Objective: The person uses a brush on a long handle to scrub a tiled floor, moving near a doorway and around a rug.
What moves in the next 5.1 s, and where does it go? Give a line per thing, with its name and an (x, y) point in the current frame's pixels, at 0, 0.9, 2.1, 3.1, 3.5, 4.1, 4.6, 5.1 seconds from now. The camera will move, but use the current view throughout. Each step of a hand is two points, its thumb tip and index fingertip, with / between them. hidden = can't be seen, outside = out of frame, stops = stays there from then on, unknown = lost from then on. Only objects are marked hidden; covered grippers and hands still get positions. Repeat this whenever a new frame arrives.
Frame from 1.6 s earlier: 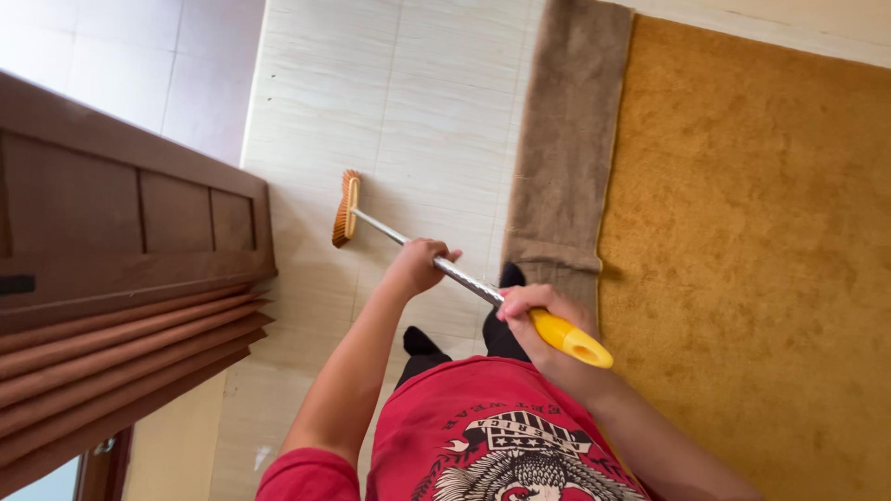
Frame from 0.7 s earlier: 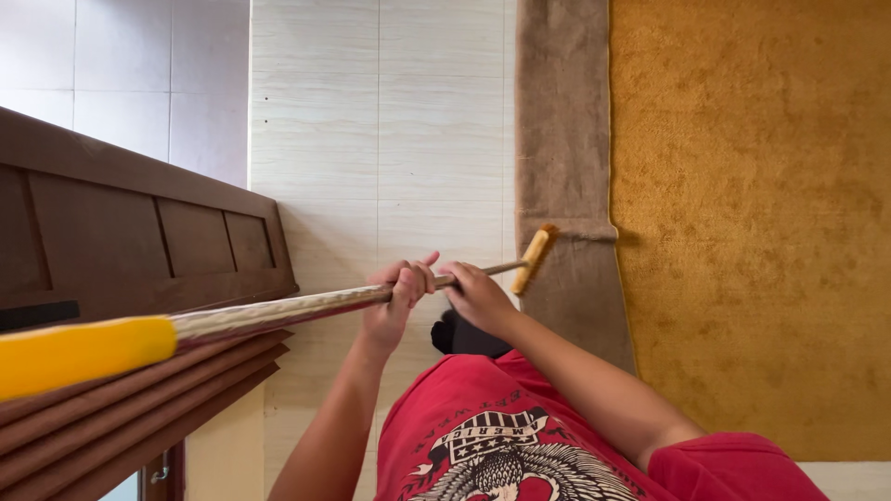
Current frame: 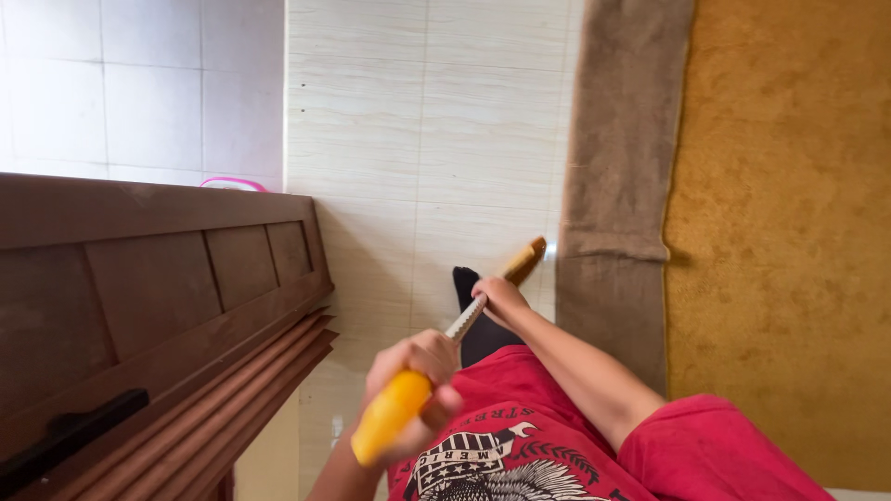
long-handled scrub brush with yellow grip: (473, 310) (355, 235) (446, 212) (453, 239) (433, 189) (408, 224) (383, 213) (416, 190)
left hand: (459, 392)/(435, 384) (255, 220)/(243, 241) (394, 212)/(360, 217) (484, 304)/(435, 303) (478, 314)/(425, 301) (462, 301)/(414, 297) (321, 330)/(305, 327) (347, 200)/(308, 223)
right hand: (478, 297)/(474, 294) (384, 250)/(377, 243) (461, 227)/(456, 217) (441, 241)/(433, 241) (413, 192)/(408, 191) (396, 223)/(396, 225) (395, 221)/(386, 209) (440, 214)/(426, 202)

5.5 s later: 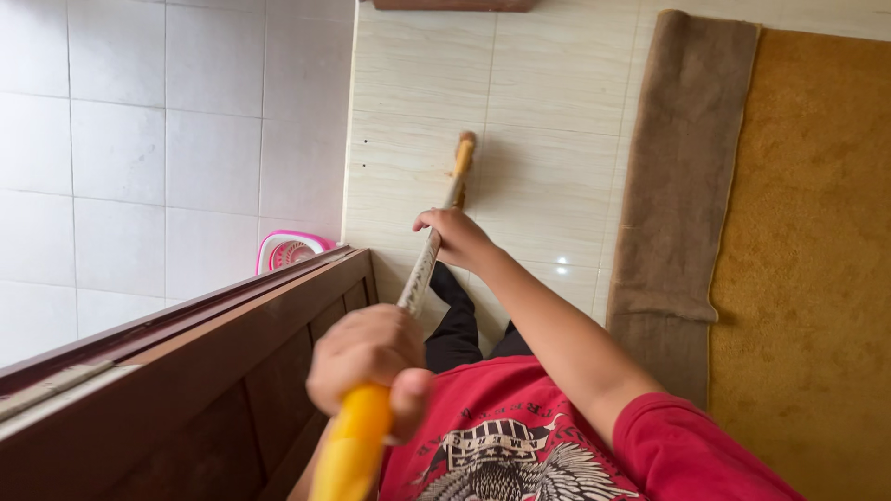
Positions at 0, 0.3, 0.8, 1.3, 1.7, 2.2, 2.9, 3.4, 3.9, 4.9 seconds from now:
long-handled scrub brush with yellow grip: (432, 248) (426, 263) (398, 231) (452, 245) (418, 230) (457, 233) (486, 161) (540, 164) (440, 158) (294, 183)
left hand: (431, 367)/(402, 382) (311, 354)/(298, 375) (411, 305)/(343, 302) (316, 279)/(308, 290) (411, 270)/(378, 273) (370, 316)/(353, 310) (605, 212)/(539, 213) (614, 111)/(549, 146) (521, 156)/(469, 182) (296, 247)/(262, 276)
right hand: (431, 241)/(420, 233) (445, 267)/(428, 251) (399, 229)/(394, 224) (463, 262)/(461, 252) (426, 245)/(429, 235) (459, 250)/(461, 242) (455, 188)/(450, 180) (504, 207)/(510, 209) (427, 198)/(432, 195) (320, 186)/(319, 181)

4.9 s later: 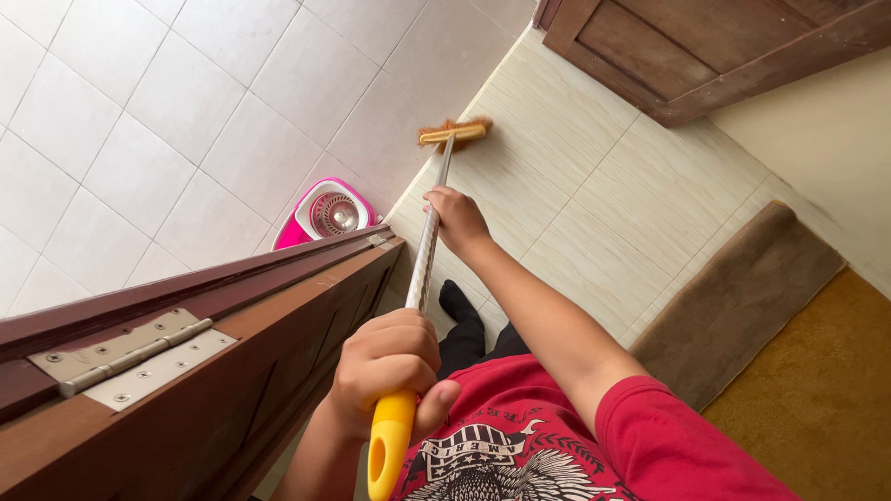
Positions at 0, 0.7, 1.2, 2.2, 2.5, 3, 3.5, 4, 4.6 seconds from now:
long-handled scrub brush with yellow grip: (430, 232) (426, 295) (408, 250) (476, 125) (477, 149) (474, 189) (450, 165) (464, 247) (443, 185)
left hand: (462, 385)/(420, 392) (440, 447)/(397, 441) outside/(356, 457) (635, 234)/(563, 225) (513, 212)/(488, 216) (583, 242)/(527, 258) (512, 313)/(485, 325) (535, 291)/(515, 300) (544, 327)/(513, 356)
right hand: (426, 209)/(427, 202) (431, 283)/(429, 279) (426, 226)/(418, 218) (461, 140)/(452, 138) (471, 185)/(462, 175) (461, 201)/(465, 194) (442, 176)/(442, 174) (458, 272)/(458, 268) (435, 184)/(434, 179)

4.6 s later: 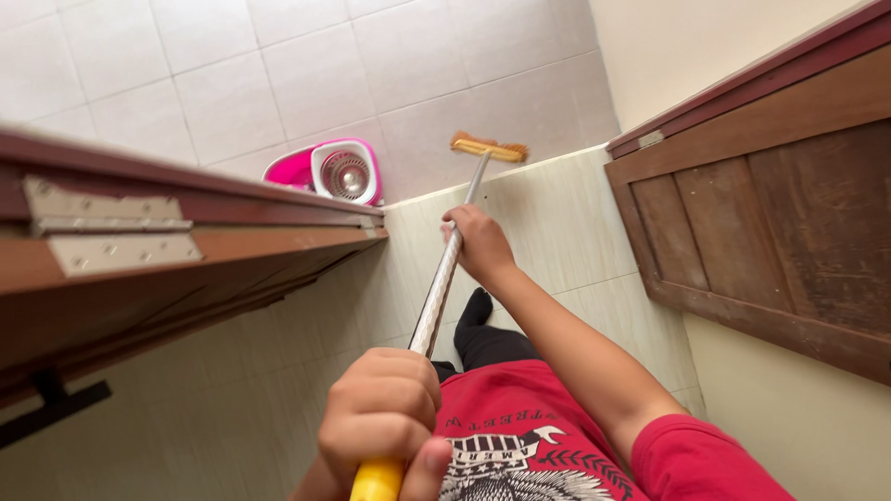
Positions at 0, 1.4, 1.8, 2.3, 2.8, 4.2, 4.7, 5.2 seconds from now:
long-handled scrub brush with yellow grip: (451, 250) outside (366, 474) (363, 491) (393, 492) outside outside outside
left hand: (453, 445)/(415, 450) outside outside outside outside outside outside outside
right hand: (445, 231)/(447, 226) (365, 451)/(356, 447) (392, 392)/(380, 388) (398, 399)/(387, 390) (400, 413)/(391, 407) outside outside outside

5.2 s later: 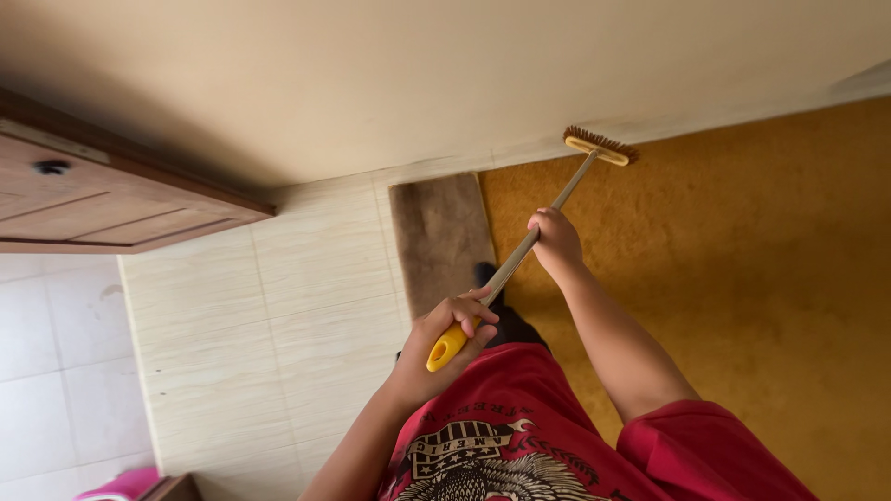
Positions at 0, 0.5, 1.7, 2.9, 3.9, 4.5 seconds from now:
long-handled scrub brush with yellow grip: (521, 250) (510, 199) (447, 188) (418, 207) (352, 240) (264, 292)
left hand: (489, 334)/(466, 332) (537, 259)/(527, 249) (460, 210)/(447, 226) (481, 226)/(463, 253) (345, 299)/(317, 322) (253, 383)/(225, 408)
right hand: (533, 228)/(532, 230) (498, 214)/(493, 212) (443, 212)/(444, 216) (410, 229)/(406, 233) (373, 246)/(371, 250) (297, 296)/(299, 296)

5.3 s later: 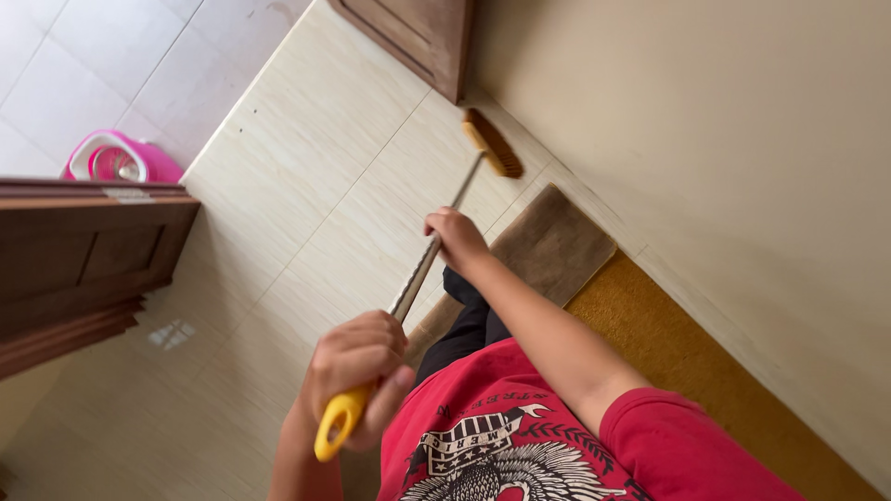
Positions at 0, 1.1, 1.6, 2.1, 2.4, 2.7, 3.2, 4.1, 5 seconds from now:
long-handled scrub brush with yellow grip: (429, 253) (339, 288) (310, 369) (393, 249) (370, 173) (364, 215) (425, 225) (399, 369) (356, 408)
left hand: (406, 370)/(386, 386) (353, 430)/(303, 448) outside (448, 342)/(407, 366) (470, 235)/(431, 271) (454, 273)/(418, 302) (508, 195)/(488, 255) (390, 413)/(386, 456) outside
right hand: (430, 235)/(429, 236) (354, 255)/(353, 254) (362, 324)/(359, 319) (412, 226)/(411, 233) (363, 159)/(363, 153) (395, 194)/(382, 203) (446, 210)/(443, 221) (423, 332)/(424, 344) (371, 351)/(354, 342)

